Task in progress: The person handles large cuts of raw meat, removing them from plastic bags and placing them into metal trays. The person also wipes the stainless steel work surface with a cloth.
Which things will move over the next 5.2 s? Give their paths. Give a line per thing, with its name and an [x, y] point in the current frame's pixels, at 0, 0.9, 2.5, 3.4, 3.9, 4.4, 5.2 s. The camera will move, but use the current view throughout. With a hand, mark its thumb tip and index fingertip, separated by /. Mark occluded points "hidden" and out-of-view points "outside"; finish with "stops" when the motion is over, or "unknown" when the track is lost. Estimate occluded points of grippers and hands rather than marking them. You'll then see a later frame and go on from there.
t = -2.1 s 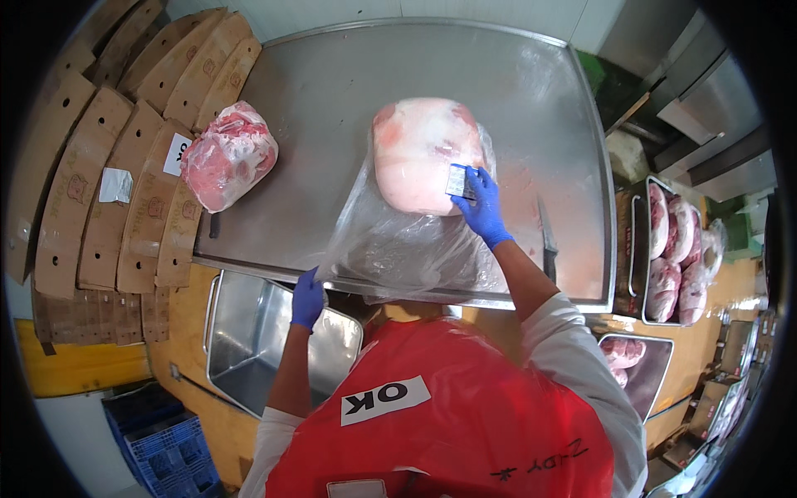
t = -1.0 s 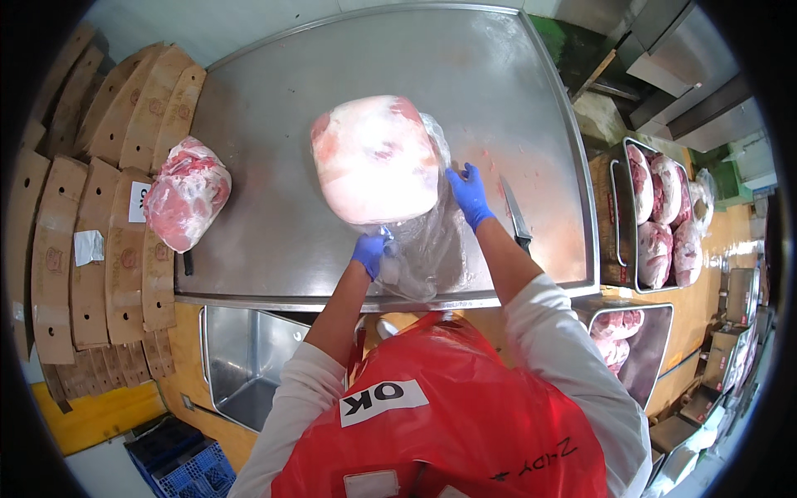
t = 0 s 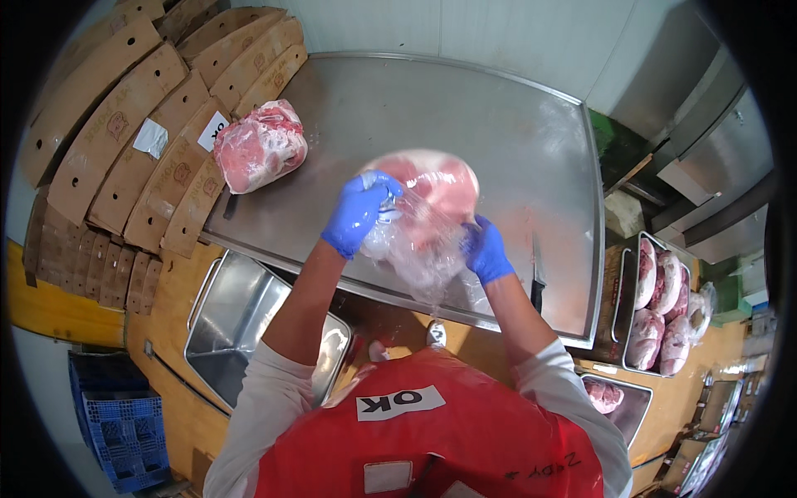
large raw pork leg with pale skin: [423, 199] [356, 203] [351, 202] [373, 205] [444, 236] [470, 248] [451, 240]
clear plastic bag: [421, 251] [360, 283] [335, 241] [346, 236] [416, 277] [422, 281] [421, 282]
small white label: [389, 208] hidden [302, 224] [298, 209] [372, 274] [374, 262] hidden
left hand: [390, 196]/[397, 199] [302, 315]/[304, 305] [305, 230]/[298, 212] [304, 210]/[302, 209] [378, 282]/[376, 255] [379, 266]/[383, 260] [378, 285]/[389, 283]
right hand: [475, 221]/[461, 222] [440, 284]/[436, 291] [372, 189]/[379, 184] [410, 231]/[422, 235] [495, 260]/[507, 259] [499, 288]/[499, 288] [476, 287]/[475, 271]

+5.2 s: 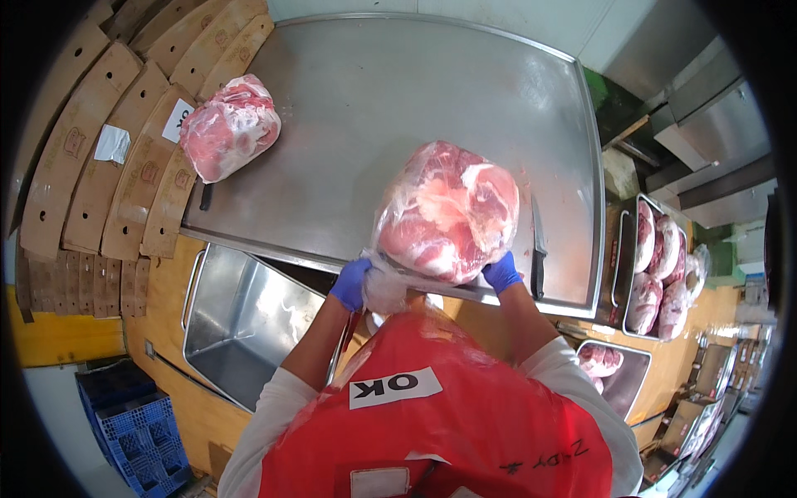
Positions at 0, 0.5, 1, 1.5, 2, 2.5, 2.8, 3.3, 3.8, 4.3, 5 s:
large raw pork leg with pale skin: [448, 212] [425, 240] [395, 153] [386, 155] [388, 156] [387, 160] [389, 165] [399, 140] [408, 78] [427, 128] [459, 181]
clear plastic bag: [417, 255] [400, 273] [401, 196] [387, 241] [401, 243] [390, 232] [391, 243] [382, 157] [367, 196] [390, 227] [478, 240]
small white label: hidden hidden [316, 181] [307, 283] [331, 263] hidden hidden hidden hidden [318, 253] [463, 258]
left hand: [371, 262]/[383, 259] [347, 273]/[360, 273] [324, 186]/[339, 181] [316, 280]/[318, 272] [341, 261]/[341, 257] [357, 220]/[365, 222] [356, 239]/[362, 238] [341, 132]/[344, 124] [303, 239]/[306, 232] [324, 254]/[313, 235] [450, 255]/[475, 238]
right hand: [475, 256]/[473, 239] [467, 262]/[453, 257] [491, 227]/[484, 235] [482, 251]/[476, 252] [468, 248]/[474, 259] [436, 215]/[439, 217] [445, 229]/[443, 233] [481, 140]/[476, 141] [451, 226]/[448, 232] [445, 255]/[454, 250] [457, 175]/[458, 162]

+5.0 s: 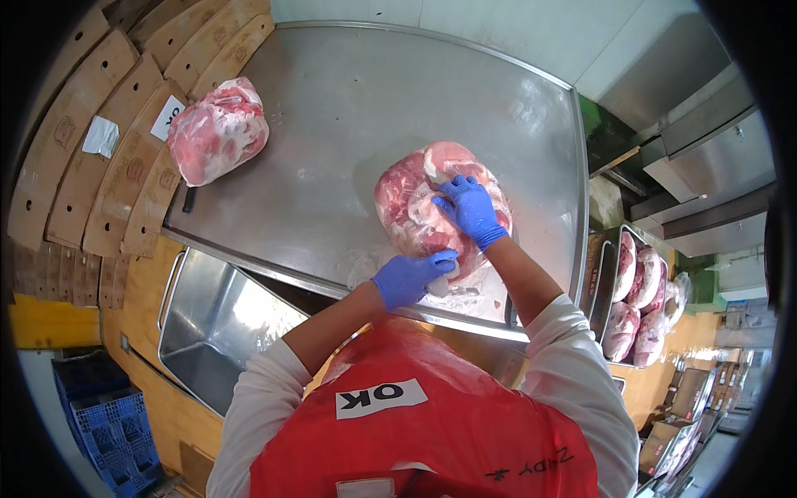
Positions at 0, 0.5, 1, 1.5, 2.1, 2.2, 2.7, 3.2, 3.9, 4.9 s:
large raw pork leg with pale skin: [440, 208] [441, 214] [456, 209] [457, 217] [461, 218] [461, 222] [429, 220] [409, 223] [414, 227] [392, 128]
clear plastic bag: [455, 268] [452, 278] [389, 274] [372, 254] [401, 249] [402, 251] [380, 262] [384, 274] [391, 295] [377, 242]
small white label: [438, 285] [414, 277] [311, 273] [288, 283] [400, 189] [394, 190] [300, 243] [284, 274] hidden hidden
left hand: [426, 281]/[452, 267] [399, 276]/[422, 259] [319, 279]/[313, 265] [298, 291]/[291, 274] [396, 194]/[401, 174] [391, 193]/[392, 185] [304, 248]/[301, 244] [292, 278]/[291, 274] [359, 283]/[366, 281] [303, 294]/[309, 292]
right hand: [438, 201]/[440, 187] [497, 171]/[492, 174] [480, 201]/[501, 189] [434, 145]/[434, 154] [456, 288]/[452, 278] [465, 298]/[464, 290] [473, 275]/[474, 273] [508, 253]/[516, 256] [458, 259]/[444, 248] [451, 253]/[452, 263]

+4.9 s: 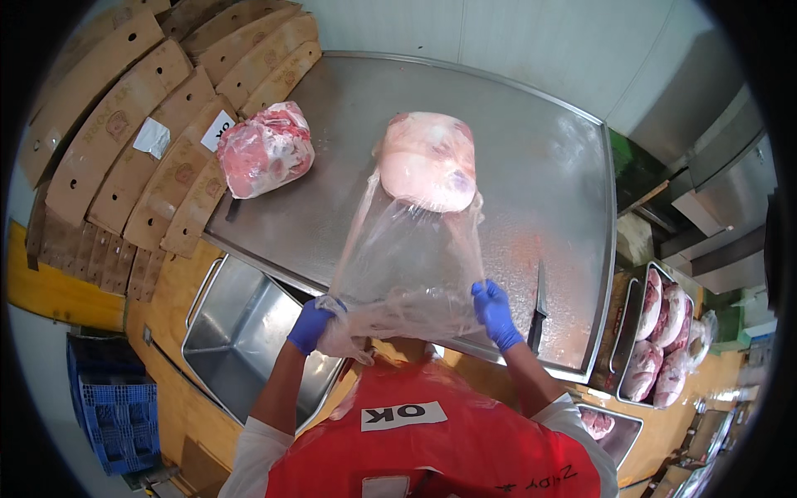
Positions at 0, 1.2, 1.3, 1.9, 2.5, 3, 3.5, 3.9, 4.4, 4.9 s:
large raw pork leg with pale skin: [428, 162] [424, 203] [422, 204] [427, 174] [418, 124] [415, 98] stops
clear plastic bag: [408, 268] [418, 287] [413, 286] [415, 230] [391, 254] [364, 269] [412, 263] [404, 268] stops
left hand: [334, 310]/[340, 309] [396, 261]/[401, 256] [396, 263]/[404, 258] [385, 201]/[399, 193] [335, 317]/[343, 317] [339, 306]/[336, 287] [415, 268]/[428, 244] [375, 261]/[378, 259] [369, 296]/[361, 252] [389, 287]/[396, 249]
right hand: [478, 284]/[478, 293] [482, 224]/[467, 225] [472, 234]/[452, 235] [454, 205]/[444, 202] [443, 297]/[437, 296] [404, 335]/[394, 327] [411, 294]/[420, 251] [475, 293]/[473, 285] [482, 332]/[485, 320] [485, 328]/[485, 320]

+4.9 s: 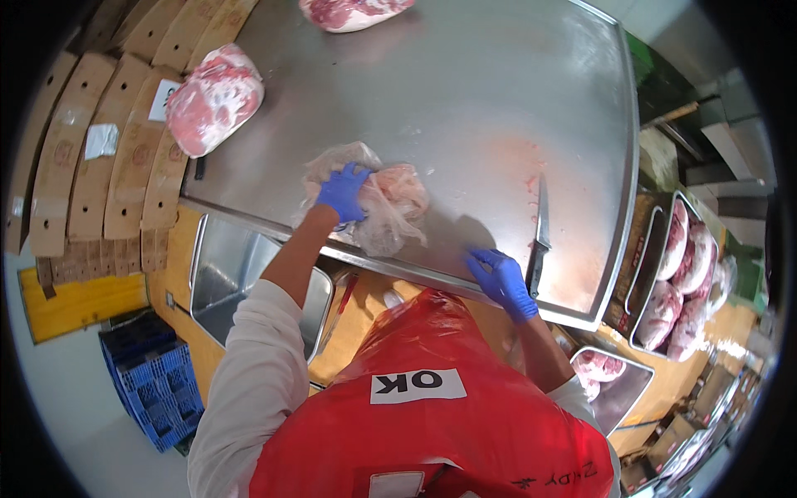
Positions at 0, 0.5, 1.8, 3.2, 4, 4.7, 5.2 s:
large raw pork leg with pale skin: [355, 9] [355, 9] [355, 9] [390, 36] [464, 163] [616, 327] [568, 395]
clear plastic bag: [371, 199] [347, 216] [343, 196] stops
black-handled knife: [540, 239] [540, 239] [563, 103] [556, 92] stops
left hand: [362, 217]/[365, 172] [325, 230]/[317, 213] [294, 182]/[268, 156] [370, 21]/[375, 6] [401, 94]/[420, 108] [622, 251]/[621, 250] [554, 388]/[567, 368]
right hand: [471, 264]/[472, 253] [416, 267]/[423, 239] [568, 127]/[575, 127] [483, 184]/[496, 184] [538, 189]/[524, 176] [631, 397]/[631, 372] [542, 422]/[529, 415]

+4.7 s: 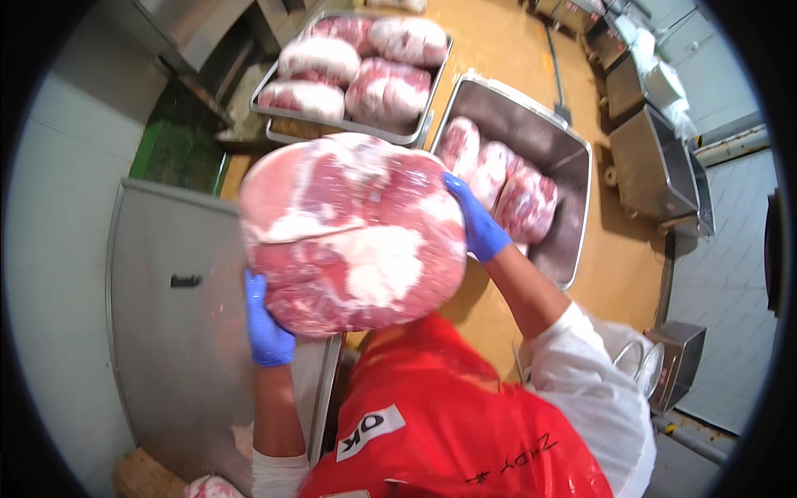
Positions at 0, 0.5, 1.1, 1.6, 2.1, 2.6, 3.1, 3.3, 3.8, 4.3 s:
large raw pork leg with pale skin: [352, 234] [481, 223] stops
clear plastic bag: [244, 451] [244, 451] [244, 451] [284, 485] [270, 407] [319, 238] [248, 398] [261, 458] [234, 377] [324, 238]
left hand: [257, 279]/[269, 259] [435, 291]/[424, 260] [352, 462]/[341, 457] [411, 477]/[403, 476] [376, 473]/[364, 473] [399, 473]/[395, 471] [441, 466]/[441, 464] [432, 463]/[432, 461] [436, 476]/[438, 474] [393, 467]/[397, 465]
right hand: [446, 177]/[419, 179] [524, 236]/[518, 249] [344, 314]/[341, 301] [307, 463]/[272, 447] [317, 370]/[293, 369] [353, 225]/[335, 221] [277, 338]/[248, 343] [292, 410]/[276, 417] [265, 357]/[247, 349] [351, 229]/[335, 215]

